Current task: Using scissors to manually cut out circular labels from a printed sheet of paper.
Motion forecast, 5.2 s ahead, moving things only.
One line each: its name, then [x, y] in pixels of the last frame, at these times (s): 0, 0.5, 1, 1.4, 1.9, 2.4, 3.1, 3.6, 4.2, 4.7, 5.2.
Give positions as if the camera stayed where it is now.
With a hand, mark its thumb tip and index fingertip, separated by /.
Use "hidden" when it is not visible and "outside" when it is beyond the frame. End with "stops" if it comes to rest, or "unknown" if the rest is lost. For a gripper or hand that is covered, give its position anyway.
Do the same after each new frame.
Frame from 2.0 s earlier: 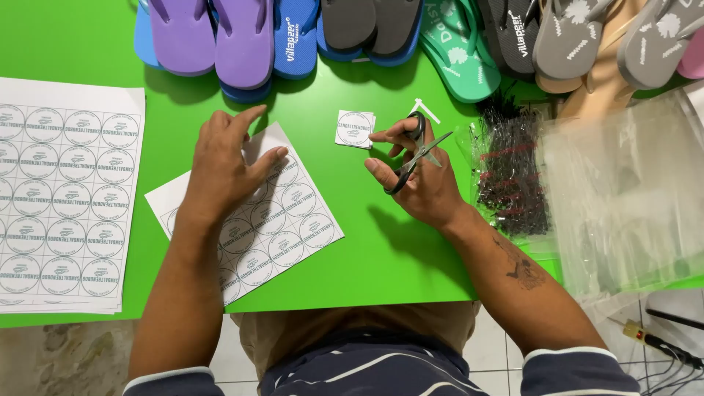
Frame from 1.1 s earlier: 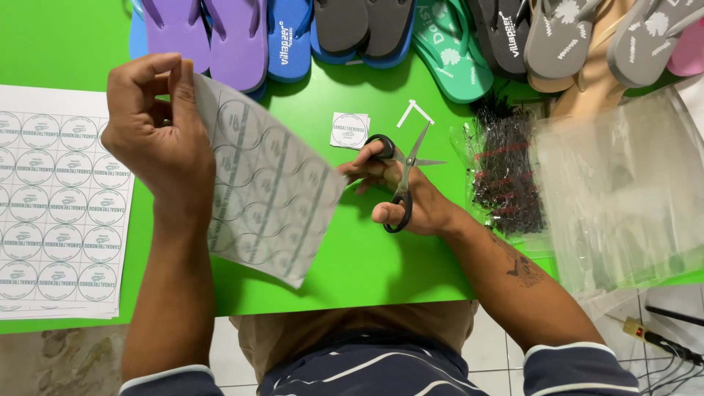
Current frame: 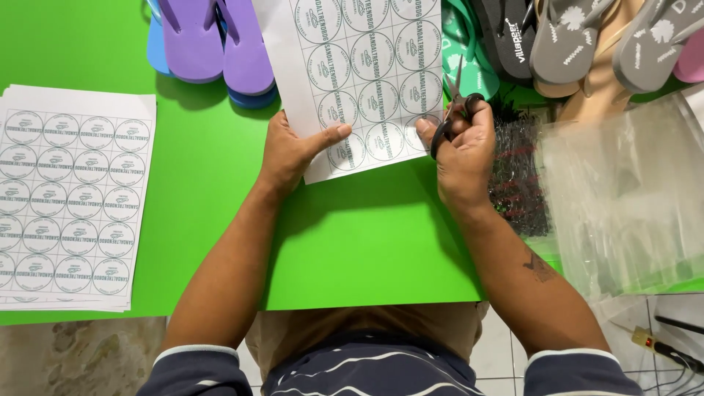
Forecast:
printed sheet of circular labels: [354, 68] [341, 57] [278, 33] [294, 48] [311, 56] [316, 59] [317, 61] [318, 60] [314, 59] stops
black-handled scissors: [455, 108] [458, 106] [398, 157] [391, 171] [391, 169] [390, 169] [389, 167] stops
left hand: [359, 126]/[340, 116] [345, 115]/[332, 108] [285, 88]/[261, 67] [309, 90]/[288, 79] [319, 99]/[300, 89] [322, 104]/[305, 95] [322, 103]/[305, 97] [321, 101]/[306, 95] [321, 101]/[304, 94] stops
right hand: [420, 120]/[456, 109] [426, 113]/[457, 106] [388, 171]/[387, 188] [377, 183]/[395, 209] [378, 180]/[389, 208] [377, 178]/[389, 207] stops

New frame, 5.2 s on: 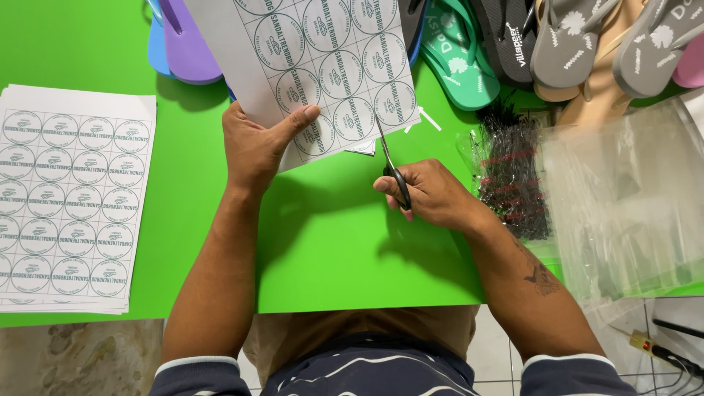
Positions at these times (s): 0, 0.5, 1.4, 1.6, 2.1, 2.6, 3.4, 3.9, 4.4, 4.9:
printed sheet of circular labels: [315, 61] [314, 61] [322, 65] [322, 64] [323, 66] [331, 71] [329, 70] [327, 69] [327, 70] [332, 74]
left hand: [326, 104]/[302, 96] [326, 105]/[300, 94] [332, 110]/[307, 101] [332, 110]/[307, 100] [331, 110]/[308, 98] [338, 117]/[316, 107] [335, 112]/[314, 105] [335, 114]/[314, 106] [334, 116]/[312, 107] [337, 120]/[315, 112]

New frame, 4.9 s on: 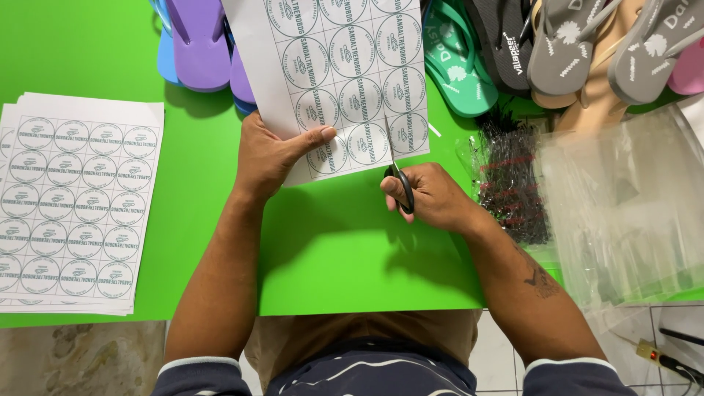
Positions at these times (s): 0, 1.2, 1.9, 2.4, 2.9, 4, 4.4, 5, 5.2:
printed sheet of circular labels: [338, 84] [339, 83] [344, 90] [347, 90] stops
left hand: [342, 128]/[320, 120] [347, 126]/[324, 118] [344, 137]/[323, 128] [351, 132]/[329, 123] stops

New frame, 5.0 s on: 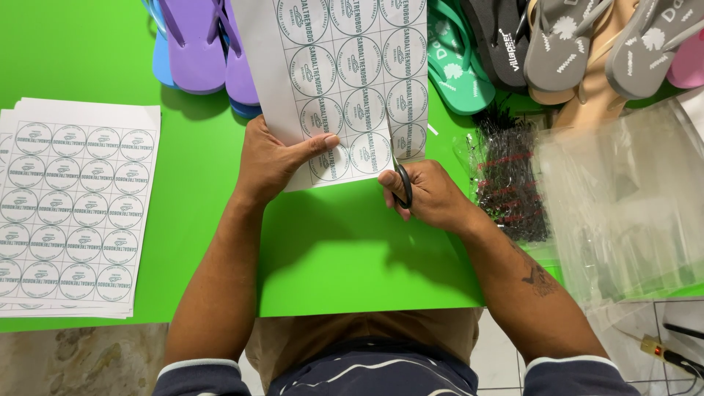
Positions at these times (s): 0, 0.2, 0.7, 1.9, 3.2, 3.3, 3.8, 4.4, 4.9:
printed sheet of circular labels: [342, 92] [342, 92] [333, 97] [337, 106] [340, 110] stops
left hand: [346, 135]/[323, 124] [346, 135]/[323, 123] [337, 124]/[317, 111] [345, 130]/[321, 118] stops

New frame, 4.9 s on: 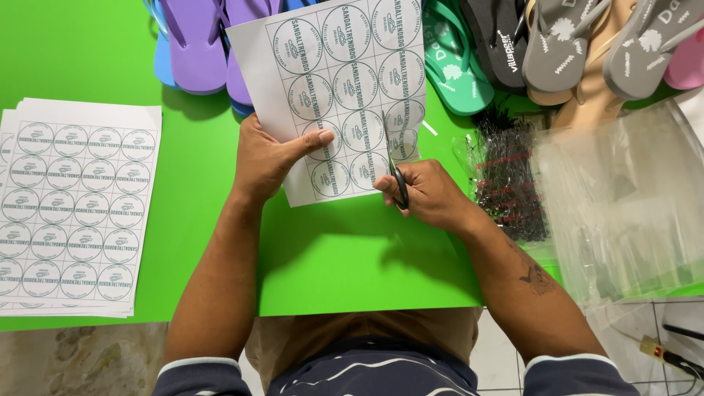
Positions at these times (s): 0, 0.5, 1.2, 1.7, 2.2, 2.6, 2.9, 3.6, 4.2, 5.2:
printed sheet of circular labels: [338, 112] [343, 117] [343, 116] [342, 116] [345, 119] [348, 122] [347, 122] [347, 121] [346, 123] [350, 130]
right hand: [375, 178]/[388, 207] [382, 174]/[390, 206] [381, 173]/[391, 206] [380, 174]/[392, 206] [380, 173]/[395, 205] [381, 170]/[403, 207] stops

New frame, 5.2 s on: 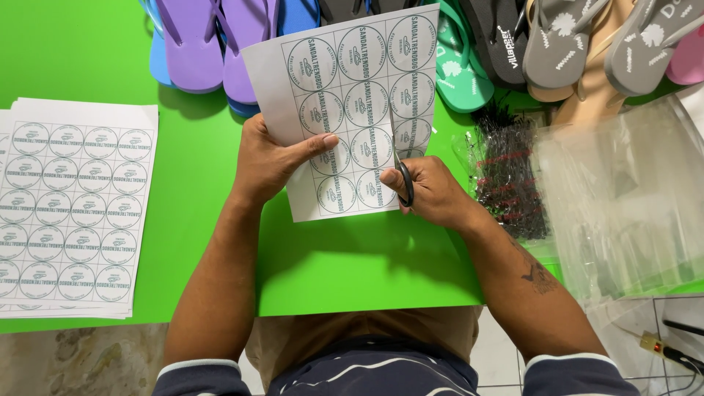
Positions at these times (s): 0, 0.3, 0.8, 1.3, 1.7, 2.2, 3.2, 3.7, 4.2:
printed sheet of circular labels: [347, 129] [347, 129] [347, 128] [349, 135] [349, 136] [348, 135] [351, 143] stops

